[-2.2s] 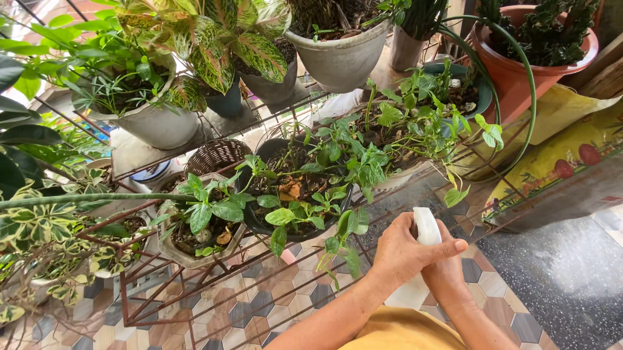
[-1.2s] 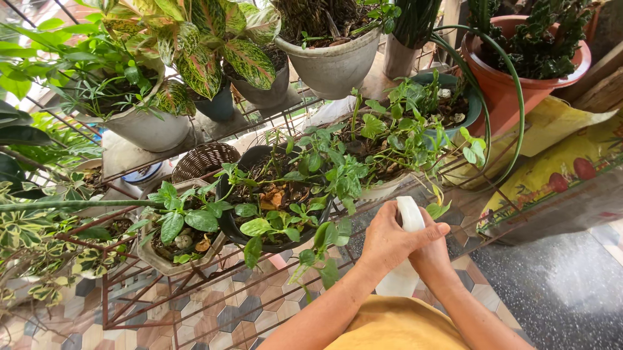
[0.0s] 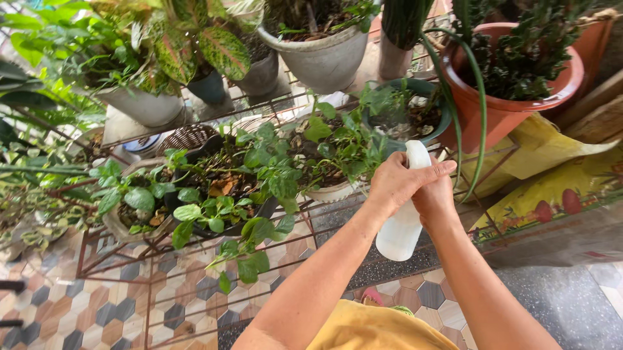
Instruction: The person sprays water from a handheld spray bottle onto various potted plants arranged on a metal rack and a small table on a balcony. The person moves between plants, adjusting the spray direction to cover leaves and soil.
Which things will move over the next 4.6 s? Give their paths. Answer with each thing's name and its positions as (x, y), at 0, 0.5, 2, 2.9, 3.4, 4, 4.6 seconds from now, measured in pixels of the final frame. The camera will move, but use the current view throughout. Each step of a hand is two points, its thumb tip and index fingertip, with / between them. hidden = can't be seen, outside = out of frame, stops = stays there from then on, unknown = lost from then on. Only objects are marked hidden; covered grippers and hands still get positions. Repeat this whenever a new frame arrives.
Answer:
white plastic spray bottle: (406, 207) (413, 225) outside (262, 298) (343, 259) (400, 278) outside
left hand: (447, 170)/(417, 164) (463, 195)/(429, 177) outside/(229, 308) (266, 258)/(237, 235) (374, 231)/(354, 203) (462, 287)/(450, 229) outside
right hand: (402, 168)/(403, 160) (416, 184)/(421, 175) (212, 342)/(212, 335) (235, 262)/(233, 248) (344, 214)/(344, 205) (418, 236)/(427, 228) outside

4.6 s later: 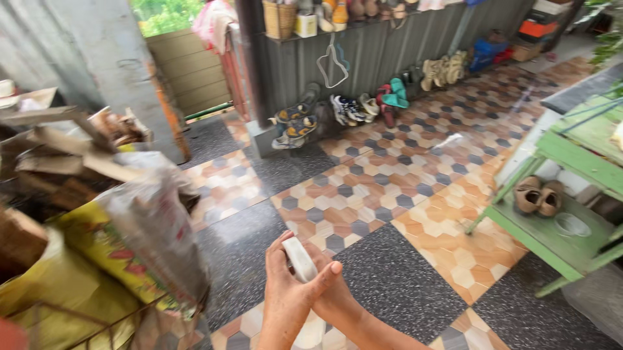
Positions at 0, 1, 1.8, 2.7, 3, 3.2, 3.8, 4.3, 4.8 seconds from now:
white plastic spray bottle: (307, 300) (528, 227) outside outside outside outside outside outside outside
left hand: (338, 265)/(288, 237) (568, 218)/(523, 178) outside outside outside outside outside outside outside
right hand: (285, 275)/(286, 254) (519, 211)/(519, 202) outside outside outside outside outside outside outside

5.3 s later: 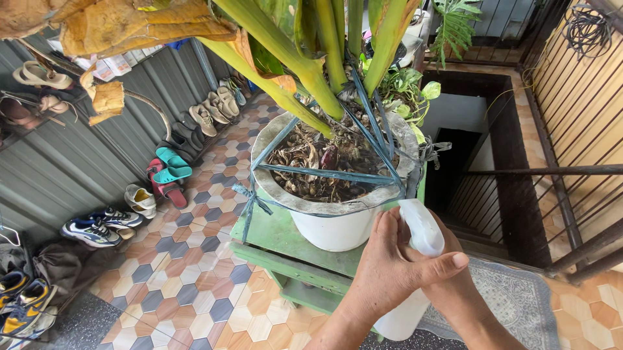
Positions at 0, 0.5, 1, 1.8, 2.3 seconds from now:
white plastic spray bottle: (408, 279) (410, 274) (418, 273) stops
left hand: (463, 263)/(412, 212) (469, 259)/(412, 210) (483, 254)/(434, 207) (488, 255)/(437, 216) (484, 254)/(435, 212)
right hand: (398, 240)/(405, 217) (391, 241)/(403, 216) (407, 233)/(416, 212) (410, 232)/(421, 208) (404, 234)/(413, 206)

